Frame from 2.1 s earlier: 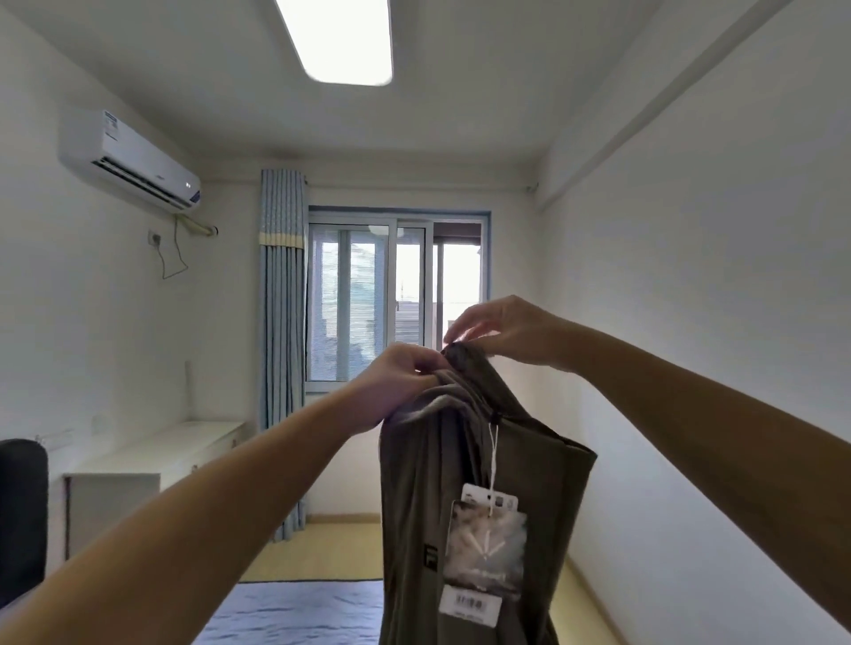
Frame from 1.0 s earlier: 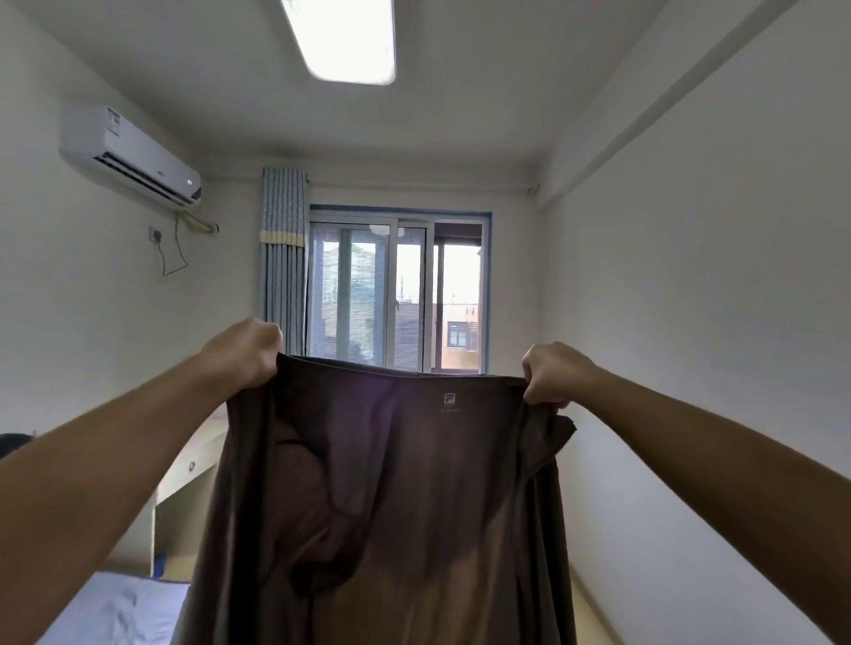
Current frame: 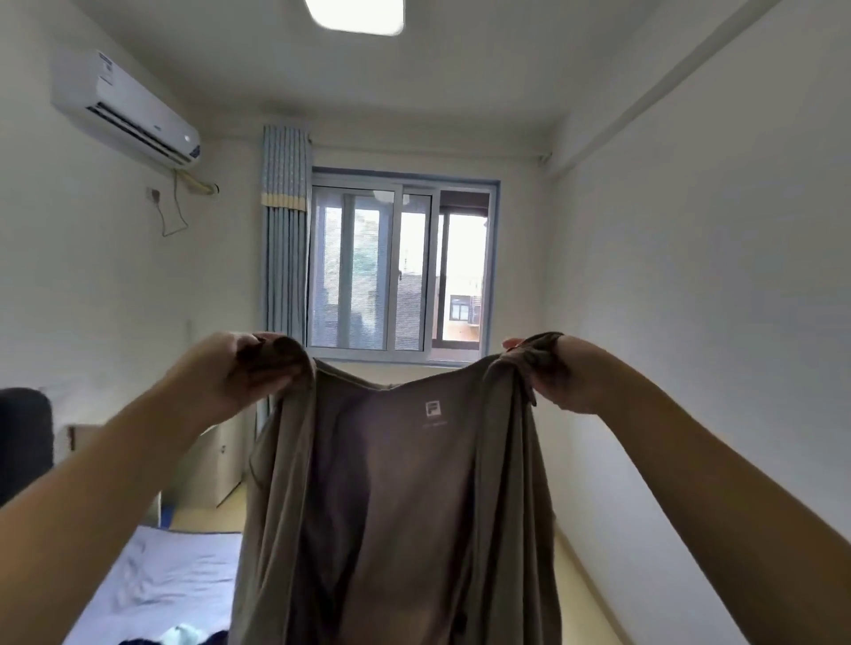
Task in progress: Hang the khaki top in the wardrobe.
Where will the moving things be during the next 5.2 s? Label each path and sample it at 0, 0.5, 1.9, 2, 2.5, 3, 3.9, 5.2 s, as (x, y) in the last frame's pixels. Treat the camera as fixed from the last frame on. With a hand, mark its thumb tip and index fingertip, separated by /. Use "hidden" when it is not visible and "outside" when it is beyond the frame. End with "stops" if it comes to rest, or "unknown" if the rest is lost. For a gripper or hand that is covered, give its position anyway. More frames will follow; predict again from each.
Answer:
khaki zip-up top: (399, 512) (411, 629) outside outside outside outside outside outside
left hand: (258, 352)/(288, 343) (348, 515)/(334, 492) outside outside outside outside outside outside
right hand: (524, 349)/(508, 346) (462, 504)/(464, 486) outside outside outside outside outside outside

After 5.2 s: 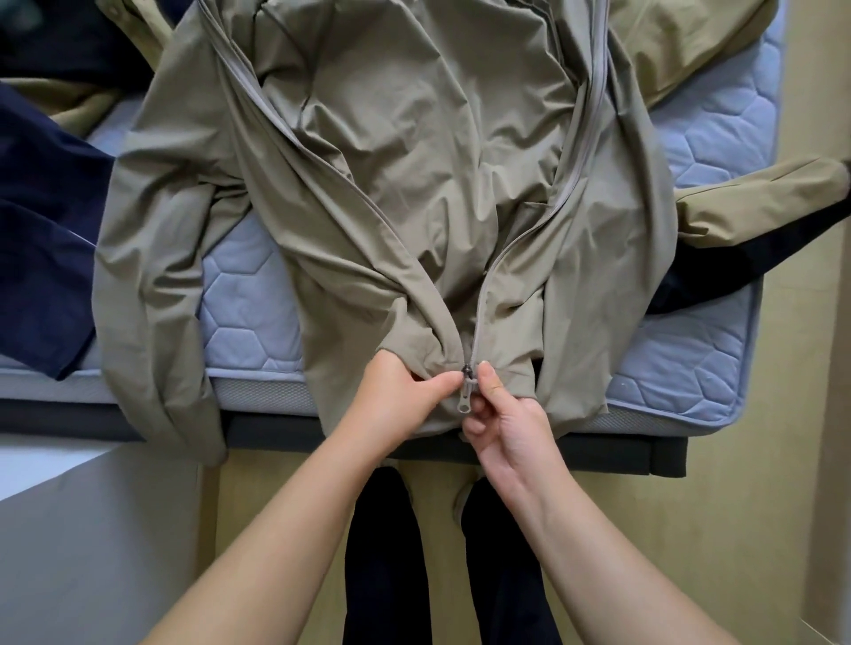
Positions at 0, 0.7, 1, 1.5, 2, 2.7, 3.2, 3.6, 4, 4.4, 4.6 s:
khaki zip-up top: (425, 186) (409, 172) (406, 172) (410, 158) (429, 143) (442, 192) (459, 223) (436, 253) (444, 252) (403, 234) hidden
left hand: (466, 375)/(451, 359) (419, 385)/(389, 409) (385, 384)/(337, 362) (370, 325)/(355, 329) (464, 246)/(435, 248) (385, 287)/(378, 289) outside/(457, 59) (431, 81)/(432, 89) (382, 91)/(400, 87) (125, 115)/(147, 35) unknown
right hand: (475, 366)/(467, 378) (465, 400)/(470, 397) (462, 298)/(474, 302) (489, 194)/(496, 204) (491, 140)/(503, 149) (559, 116)/(571, 111) (559, 173)/(567, 155) (504, 289)/(491, 268) (511, 170)/(507, 190) (658, 5)/outside unknown

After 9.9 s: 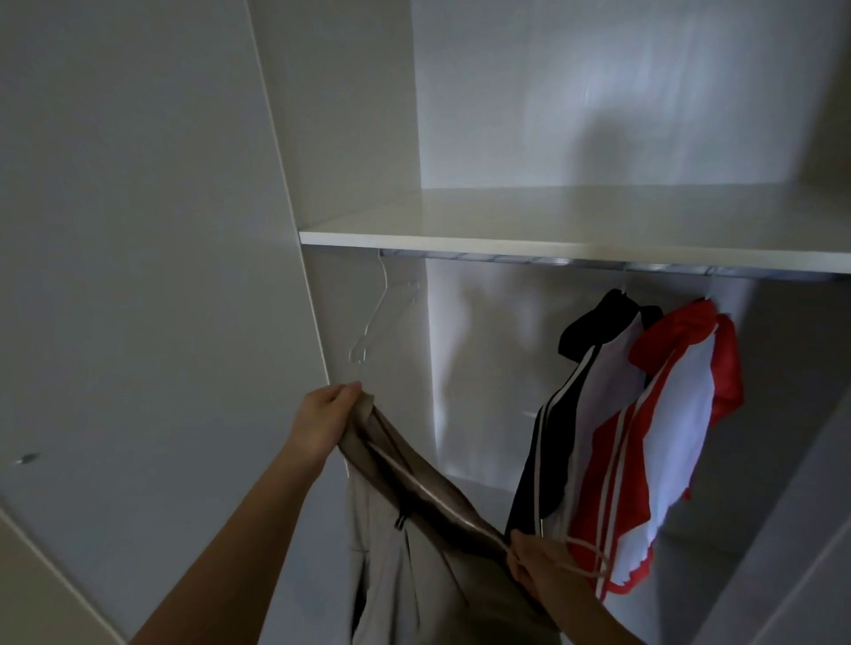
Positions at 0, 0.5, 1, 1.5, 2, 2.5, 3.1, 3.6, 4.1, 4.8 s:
khaki zip-up top: (432, 565) (483, 555) (486, 448) (503, 385) (513, 409) (504, 421) (507, 407) (513, 399) (521, 408) (497, 425)
pale pink wire hanger: (492, 539) (469, 423) (480, 346) (512, 280) (516, 292) (513, 301) (513, 301) (524, 293) (545, 307) (527, 303)
navy and grey striped jacket: (578, 419) (578, 419) (578, 419) (578, 419) (578, 419) (578, 419) (578, 419) (615, 408) (621, 448) (600, 458)
left hand: (358, 382)/(364, 408) (407, 439)/(400, 450) (438, 357)/(435, 364) (471, 319)/(471, 319) (473, 328)/(475, 330) (457, 344)/(462, 347) (476, 396)/(474, 401) (559, 351)/(532, 323) (555, 359)/(543, 339) (550, 381)/(547, 341)
right hand: (506, 527)/(507, 570) (455, 423)/(449, 433) (485, 342)/(478, 353) (515, 273)/(507, 288) (514, 324)/(514, 305) (502, 394)/(496, 386) (492, 324)/(497, 333) (592, 365)/(602, 365) (642, 378)/(629, 372) (628, 438)/(627, 413)

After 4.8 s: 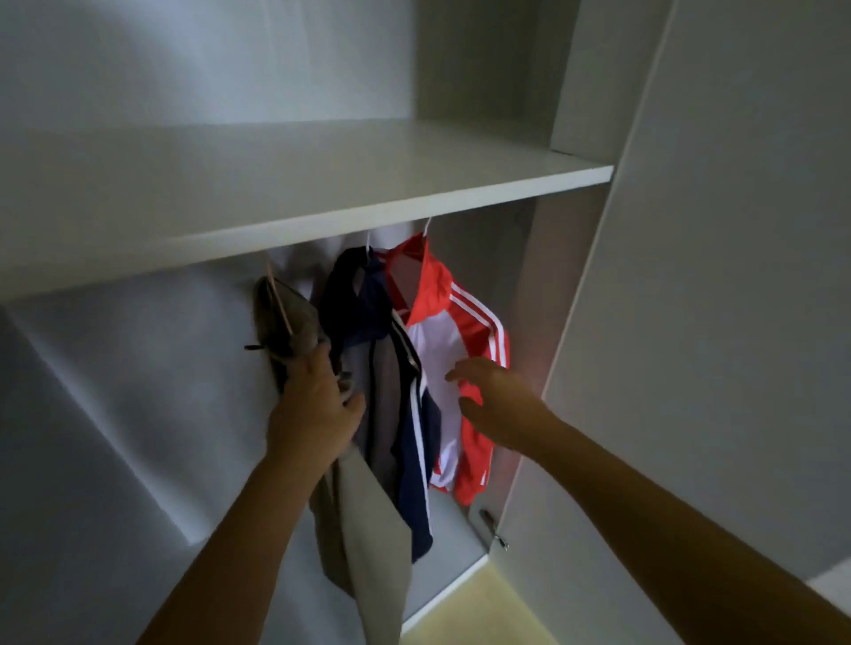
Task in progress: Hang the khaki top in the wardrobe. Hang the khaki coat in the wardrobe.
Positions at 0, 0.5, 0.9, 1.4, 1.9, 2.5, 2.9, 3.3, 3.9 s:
khaki zip-up top: (346, 485) outside hidden hidden hidden hidden hidden hidden hidden
left hand: (363, 386)/(328, 339) outside unknown
right hand: (463, 398)/(445, 374) outside unknown

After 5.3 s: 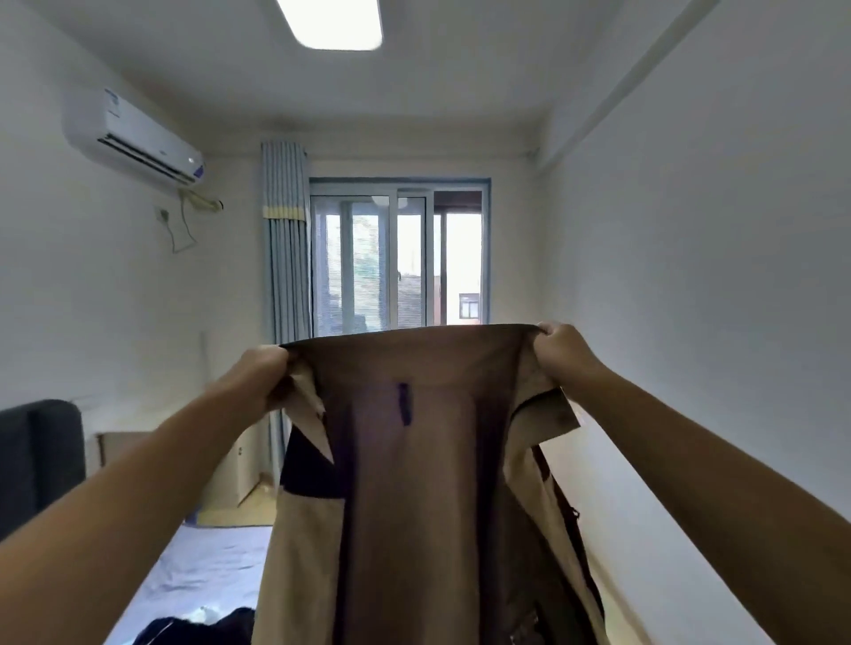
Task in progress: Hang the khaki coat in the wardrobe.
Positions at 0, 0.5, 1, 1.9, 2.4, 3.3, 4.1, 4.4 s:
khaki and black coat: (419, 505) (418, 458) outside outside outside outside outside outside
left hand: (288, 364)/(303, 365) (309, 297)/(338, 297) (378, 556)/(366, 538) outside outside outside outside outside
right hand: (535, 337)/(520, 336) (538, 286)/(512, 282) (453, 568)/(460, 547) outside outside outside outside outside

